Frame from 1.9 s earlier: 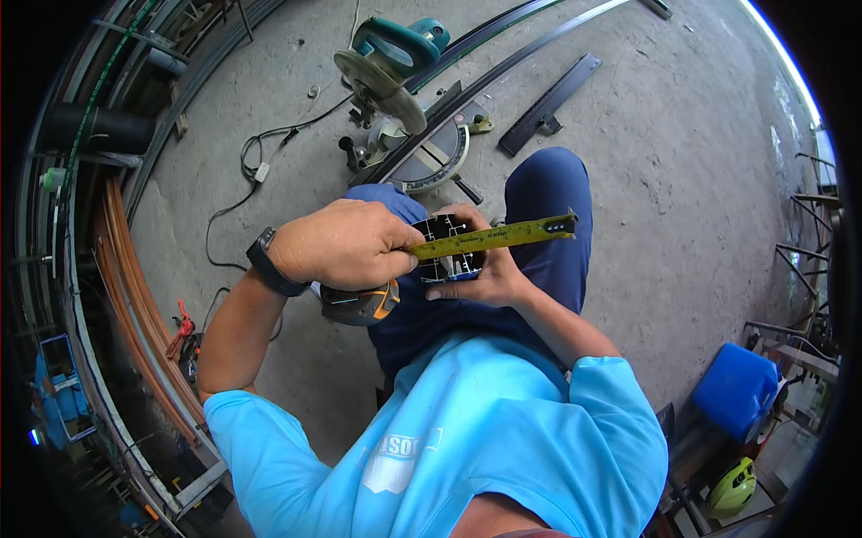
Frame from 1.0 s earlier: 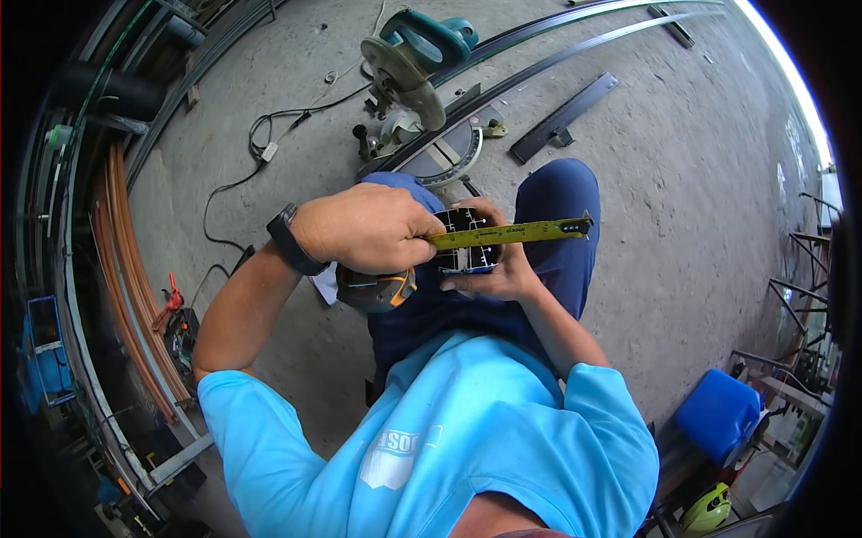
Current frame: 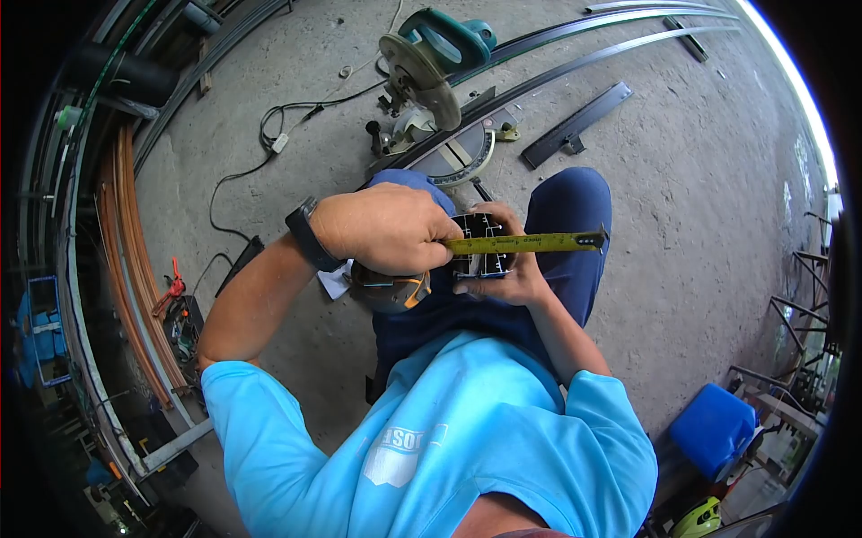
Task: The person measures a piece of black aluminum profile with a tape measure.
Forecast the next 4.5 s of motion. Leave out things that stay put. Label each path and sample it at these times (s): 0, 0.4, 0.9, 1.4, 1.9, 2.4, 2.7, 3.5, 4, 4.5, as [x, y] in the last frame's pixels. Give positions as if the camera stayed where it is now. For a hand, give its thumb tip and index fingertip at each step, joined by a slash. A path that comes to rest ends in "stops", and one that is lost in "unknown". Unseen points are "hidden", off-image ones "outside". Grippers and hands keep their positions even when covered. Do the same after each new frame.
yellow tape measure with orange and grey case: [391, 289] [391, 287] [391, 276] [396, 288] [398, 288] [397, 286] [398, 287] [398, 285] [425, 250] [470, 187]
bundle of short black aluminum profile pieces: [481, 247] [481, 248] [482, 250] [484, 245] [485, 245] [482, 244] [482, 245] [480, 244] [507, 225] [595, 184]
left hand: [442, 256]/[446, 253] [441, 253]/[444, 251] [436, 238]/[441, 236] [444, 250]/[443, 250] [447, 251]/[446, 251] [449, 253]/[448, 251] [449, 253]/[448, 251] [449, 252]/[451, 250] [463, 199]/[472, 205] [481, 150]/[489, 163]
right hand: [457, 291]/[473, 212] [459, 291]/[475, 214] [461, 292]/[475, 215] [460, 288]/[477, 210] [461, 287]/[478, 210] [461, 286]/[478, 210] [461, 287]/[478, 210] [462, 287]/[480, 208] [502, 258]/[538, 189] [626, 149]/[631, 161]

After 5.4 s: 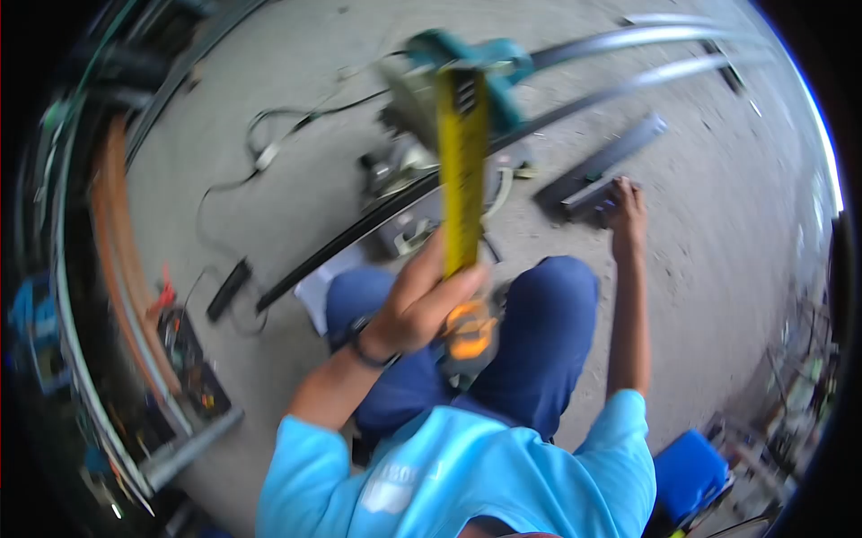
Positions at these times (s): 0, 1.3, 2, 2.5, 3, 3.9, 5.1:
yellow tape measure with orange and grey case: [467, 336] [406, 236] [391, 224] [394, 223] [420, 214] [431, 207] [428, 210]
long black aluminum profile: [496, 144] [496, 144] [496, 144] [426, 189] [422, 204] [423, 202] [417, 205]
black marker pen: hidden [333, 321] hidden hidden hidden hidden [370, 324]
left hand: [474, 276]/[484, 262] [309, 286]/[313, 292] [310, 274]/[314, 281] [338, 254]/[337, 237] [306, 287]/[307, 272] [318, 282]/[316, 266] [353, 286]/[367, 291]
right hand: [623, 183]/[617, 179] [410, 250]/[393, 237] [401, 238]/[370, 223] [405, 237]/[377, 219] [435, 227]/[401, 210] [445, 221]/[408, 204] [443, 217]/[410, 205]

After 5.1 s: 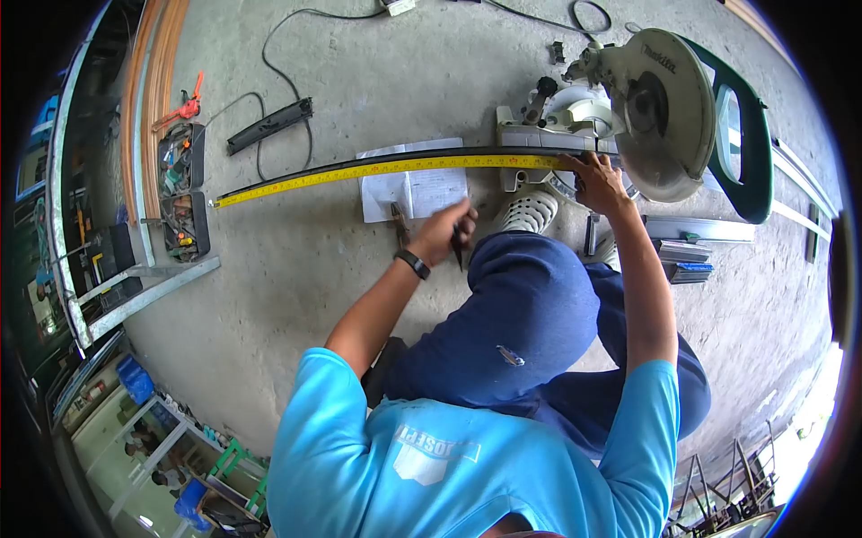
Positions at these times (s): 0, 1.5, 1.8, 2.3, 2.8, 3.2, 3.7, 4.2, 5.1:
yellow tape measure with orange and grey case: [575, 172] [566, 168] [569, 169] [571, 170] [569, 171] [570, 172] [569, 173] [570, 173] [549, 173]
black marker pen: [458, 250] hidden hidden [407, 163] [411, 154] [436, 134] [445, 136] [458, 144] [406, 139]
left hand: [462, 200]/[472, 213] [433, 168]/[432, 152] [429, 169]/[424, 149] [414, 172]/[406, 157] [419, 153]/[412, 146] [437, 113]/[450, 132] [465, 135]/[462, 128] [476, 156]/[467, 137] [440, 132]/[434, 130]
right hand: [584, 189]/[561, 155] [581, 187]/[560, 155] [584, 190]/[561, 155] [583, 190]/[561, 157] [580, 190]/[560, 158] [580, 194]/[560, 158] [579, 195]/[561, 157] [578, 195]/[561, 157] [560, 187]/[537, 156]

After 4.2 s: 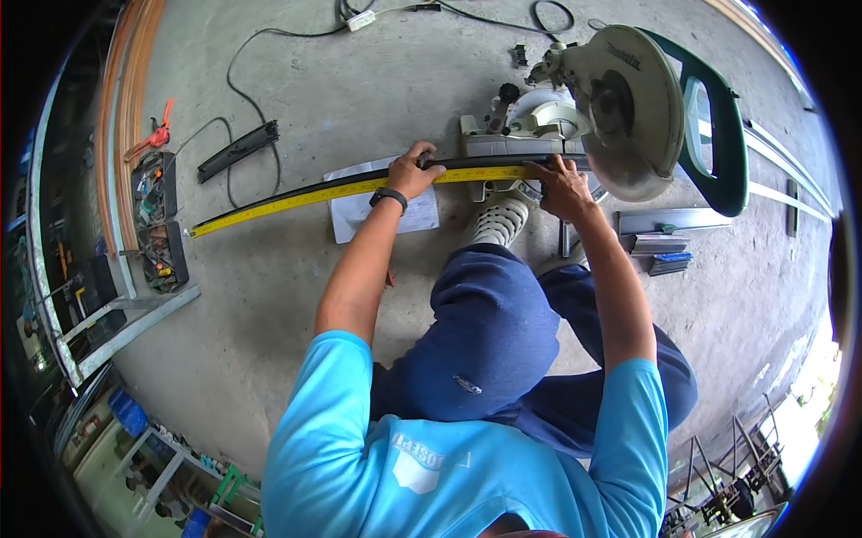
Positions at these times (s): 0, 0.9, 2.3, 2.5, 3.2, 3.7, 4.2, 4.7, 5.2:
yellow tape measure with orange and grey case: [537, 179] [516, 180] stops
black marker pen: [423, 159] [369, 159] [432, 153] [433, 153] [434, 152] [437, 148] [434, 151] [432, 153] [417, 153]
left hand: [442, 169]/[431, 151] [403, 149]/[397, 147] [456, 160]/[450, 160] [455, 160]/[449, 160] [457, 160]/[449, 159] [459, 160]/[450, 157] [455, 156]/[448, 155] [455, 160]/[448, 160] [446, 152]/[440, 152]
right hand: [547, 200]/[528, 163] [528, 194]/[503, 165] stops

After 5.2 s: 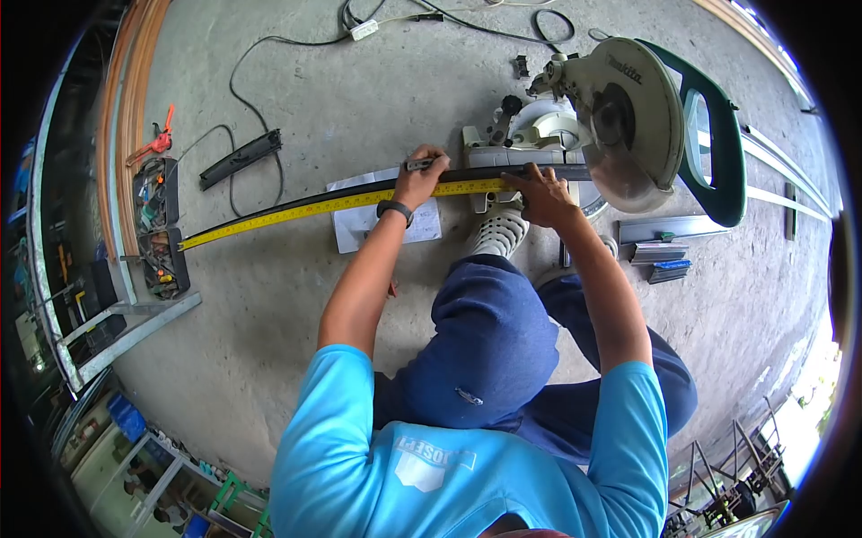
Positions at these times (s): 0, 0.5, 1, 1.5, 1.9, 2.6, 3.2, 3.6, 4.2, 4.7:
black marker pen: [420, 164] [402, 206] [397, 201] [394, 200] [394, 199] [415, 166] [417, 168] [422, 167] [405, 168] [433, 161]
left hand: [449, 164]/[443, 164] [411, 201]/[411, 187] [406, 200]/[406, 185] [403, 201]/[403, 183] [404, 201]/[403, 183] [434, 173]/[431, 171] [435, 175]/[433, 172] [440, 174]/[437, 169] [429, 168]/[429, 163] [456, 169]/[451, 170]

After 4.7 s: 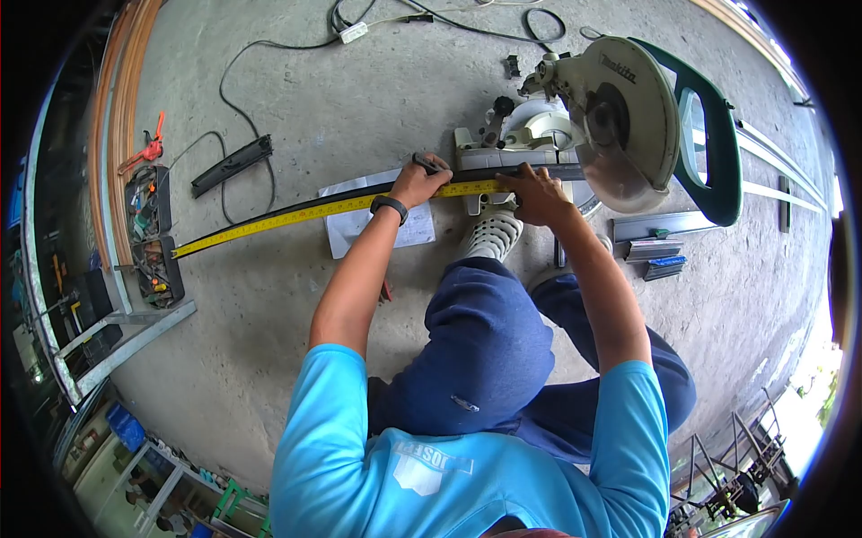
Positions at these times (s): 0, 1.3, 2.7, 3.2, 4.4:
yellow tape measure with orange and grey case: [508, 192] [506, 193] [505, 192] [488, 195] [481, 194]
right hand: [522, 210]/[498, 177] [521, 209]/[499, 177] [520, 209]/[498, 176] [506, 214]/[476, 178] [491, 213]/[473, 183]

